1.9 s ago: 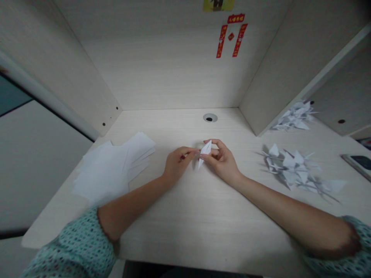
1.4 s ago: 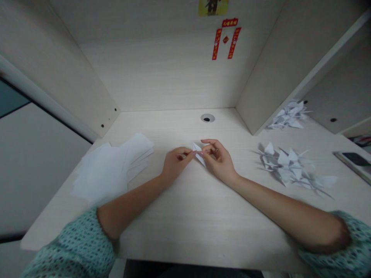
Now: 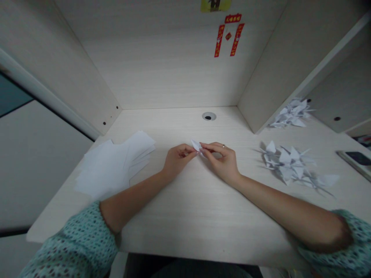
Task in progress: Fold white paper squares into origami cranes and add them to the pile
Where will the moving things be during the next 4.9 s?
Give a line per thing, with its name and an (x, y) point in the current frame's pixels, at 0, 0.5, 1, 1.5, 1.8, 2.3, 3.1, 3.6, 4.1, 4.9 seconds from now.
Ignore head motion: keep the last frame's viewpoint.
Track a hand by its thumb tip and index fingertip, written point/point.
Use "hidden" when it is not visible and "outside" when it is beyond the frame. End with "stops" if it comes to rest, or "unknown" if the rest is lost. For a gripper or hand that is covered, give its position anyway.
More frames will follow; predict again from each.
left hand: (198, 153)/(196, 154) (197, 154)/(197, 155) (197, 151)/(196, 152) (197, 151)/(194, 152) (197, 151)/(196, 145) (197, 151)/(199, 148) (196, 152)/(196, 149) (196, 149)/(197, 146) stops
right hand: (203, 150)/(199, 145) (200, 153)/(200, 146) (198, 156)/(199, 150) (200, 154)/(198, 151) (200, 154)/(197, 152) (198, 155)/(197, 153) (197, 155)/(197, 154) (200, 152)/(199, 149) (200, 152)/(198, 147) (201, 152)/(198, 145)

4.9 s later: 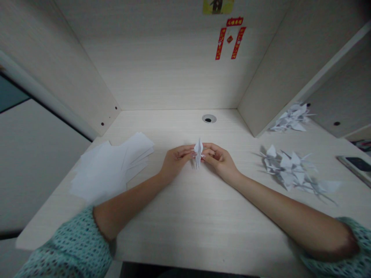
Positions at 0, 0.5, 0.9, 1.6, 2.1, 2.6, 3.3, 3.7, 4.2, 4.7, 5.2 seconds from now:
white origami paper crane: (198, 151) (198, 152) (199, 153) (196, 154) (193, 152) (192, 151) (192, 153) (193, 154) (195, 156) (197, 159) (197, 155)
left hand: (198, 154)/(198, 147) (197, 154)/(192, 142) (197, 155)/(198, 152) (200, 157)/(197, 156) (196, 153)/(196, 157) (194, 151)/(189, 160) (190, 146)/(189, 156) (192, 148)/(189, 158) (195, 151)/(193, 163) (196, 155)/(191, 167) (194, 152)/(194, 163)
right hand: (201, 155)/(198, 148) (200, 156)/(199, 147) (199, 157)/(198, 150) (200, 156)/(194, 149) (197, 158)/(196, 158) (195, 160)/(194, 162) (199, 156)/(197, 162) (200, 159)/(198, 153) (198, 161)/(195, 158) (197, 161)/(196, 163) (197, 158)/(199, 154)

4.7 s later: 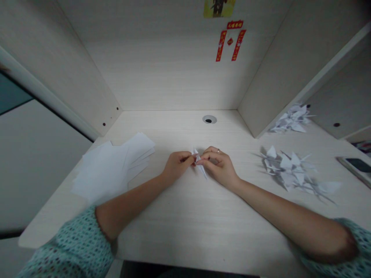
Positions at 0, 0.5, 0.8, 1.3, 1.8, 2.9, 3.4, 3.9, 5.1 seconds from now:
white origami paper crane: (198, 160) (198, 155) (198, 157) (196, 156) (196, 156) (197, 158) (196, 155) (196, 154) (194, 153)
left hand: (197, 156)/(192, 168) (195, 153)/(195, 163) (199, 155)/(197, 161) (196, 153)/(196, 157) (195, 151)/(196, 158) (196, 153)/(200, 152) (194, 152)/(197, 156) (194, 153)/(198, 155) (191, 147)/(193, 157)
right hand: (197, 161)/(197, 163) (198, 159)/(200, 154) (197, 160)/(200, 155) (198, 156)/(196, 157) (198, 157)/(198, 159) (197, 159)/(196, 159) (199, 155)/(196, 157) (196, 159)/(197, 162) (203, 160)/(192, 156)

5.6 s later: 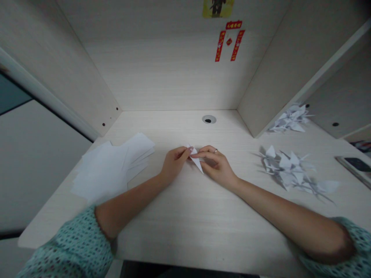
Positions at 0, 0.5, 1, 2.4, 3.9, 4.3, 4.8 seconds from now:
left hand: (193, 149)/(190, 161) (195, 152)/(193, 163) (194, 150)/(196, 161) (195, 151)/(194, 161) (196, 152)/(195, 151) (196, 153)/(195, 150) (190, 148)/(194, 148)
right hand: (200, 162)/(192, 157) (196, 161)/(195, 161) (199, 157)/(198, 154) (198, 157)/(196, 157) (198, 158)/(196, 149) stops

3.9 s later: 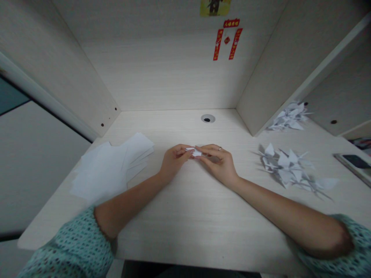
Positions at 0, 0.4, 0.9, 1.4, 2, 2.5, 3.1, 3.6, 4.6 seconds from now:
left hand: (195, 152)/(194, 150) (195, 152)/(195, 149) (189, 148)/(194, 147) (195, 153)/(195, 144) (197, 154)/(196, 149) (200, 159)/(198, 151) (196, 156)/(195, 152) (196, 155)/(195, 155) (199, 158)/(198, 157)
right hand: (197, 157)/(195, 149) (198, 155)/(197, 150) (198, 155)/(197, 150) (199, 153)/(197, 149) (198, 155)/(198, 154) (199, 157)/(196, 155) (197, 158)/(197, 157) (197, 157)/(199, 160) (200, 153)/(198, 153)

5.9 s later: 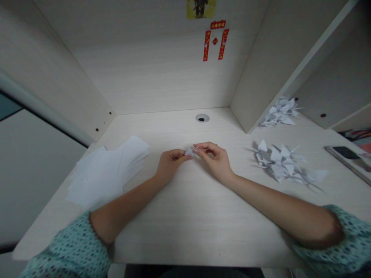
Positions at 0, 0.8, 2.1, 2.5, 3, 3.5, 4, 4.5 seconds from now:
right hand: (195, 151)/(194, 148) (196, 151)/(194, 153) (197, 150)/(196, 152) (198, 149)/(197, 152) (202, 147)/(198, 139) (199, 149)/(196, 145) (199, 151)/(196, 146) (199, 150)/(197, 148)

